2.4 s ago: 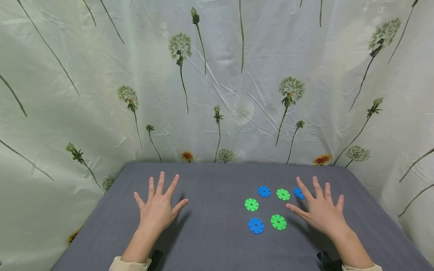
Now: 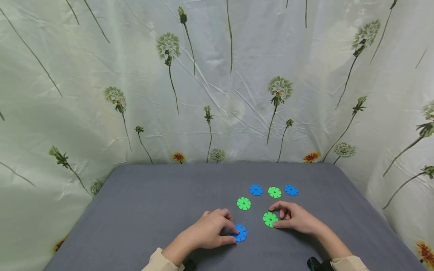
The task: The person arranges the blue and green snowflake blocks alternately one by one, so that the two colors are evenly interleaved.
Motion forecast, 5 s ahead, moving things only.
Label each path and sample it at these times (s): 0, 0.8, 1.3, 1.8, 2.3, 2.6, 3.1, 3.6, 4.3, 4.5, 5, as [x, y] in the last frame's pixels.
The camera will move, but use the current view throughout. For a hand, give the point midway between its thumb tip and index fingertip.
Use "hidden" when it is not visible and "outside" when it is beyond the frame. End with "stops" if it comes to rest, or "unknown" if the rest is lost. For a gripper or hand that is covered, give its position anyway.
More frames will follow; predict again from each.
blue snowflake block: [239, 233] [235, 235] [234, 235] [233, 235] [232, 232] [232, 231] [232, 232] [210, 202] [178, 185] stops
left hand: [236, 242] [236, 238] [235, 240] [234, 240] [234, 237] [234, 237] [231, 237] [209, 207] [177, 187] stops

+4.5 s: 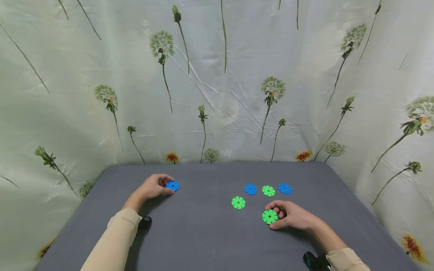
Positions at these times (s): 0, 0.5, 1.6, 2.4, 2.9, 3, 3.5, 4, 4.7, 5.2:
green snowflake block: [270, 217] [270, 217] [254, 189] [215, 179] [198, 183] [196, 184] [191, 187] stops
right hand: [266, 219] [266, 220] [250, 193] [210, 183] [193, 186] [191, 187] [185, 190] stops

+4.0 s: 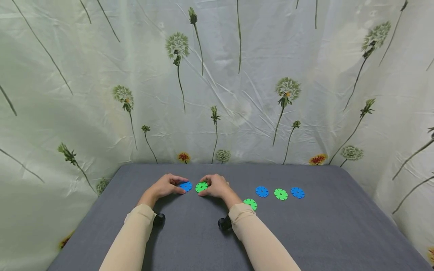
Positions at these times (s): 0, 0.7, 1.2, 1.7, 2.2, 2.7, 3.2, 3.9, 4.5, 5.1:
left hand: [185, 188] [185, 188] [185, 188] [185, 188] [185, 188] [187, 187] [198, 187] [200, 189] stops
right hand: [196, 190] [196, 189] [195, 189] [196, 187] [202, 188] [225, 185] [251, 190] [260, 194] stops

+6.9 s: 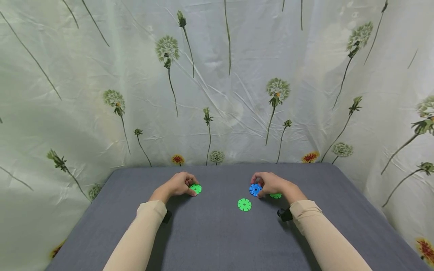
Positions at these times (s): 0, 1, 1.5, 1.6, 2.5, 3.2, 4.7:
blue snowflake block: [256, 190] [255, 190] [254, 190] [254, 189] [238, 185] [223, 186] [211, 189]
right hand: [253, 193] [254, 194] [254, 193] [253, 192] [235, 188] [219, 189] [208, 192]

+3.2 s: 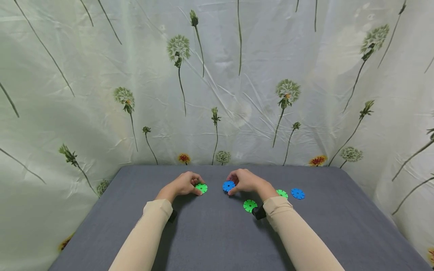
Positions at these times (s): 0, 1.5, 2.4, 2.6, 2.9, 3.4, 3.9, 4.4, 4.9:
blue snowflake block: [229, 187] [218, 189] stops
right hand: [226, 189] [214, 192] [214, 192] [214, 192] [214, 192] [217, 191] [227, 188] [237, 188] [245, 189]

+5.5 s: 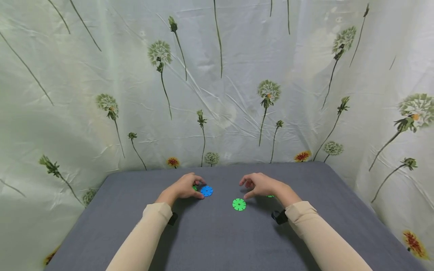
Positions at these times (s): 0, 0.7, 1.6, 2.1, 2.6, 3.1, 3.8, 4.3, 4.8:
right hand: [240, 194] [240, 204] stops

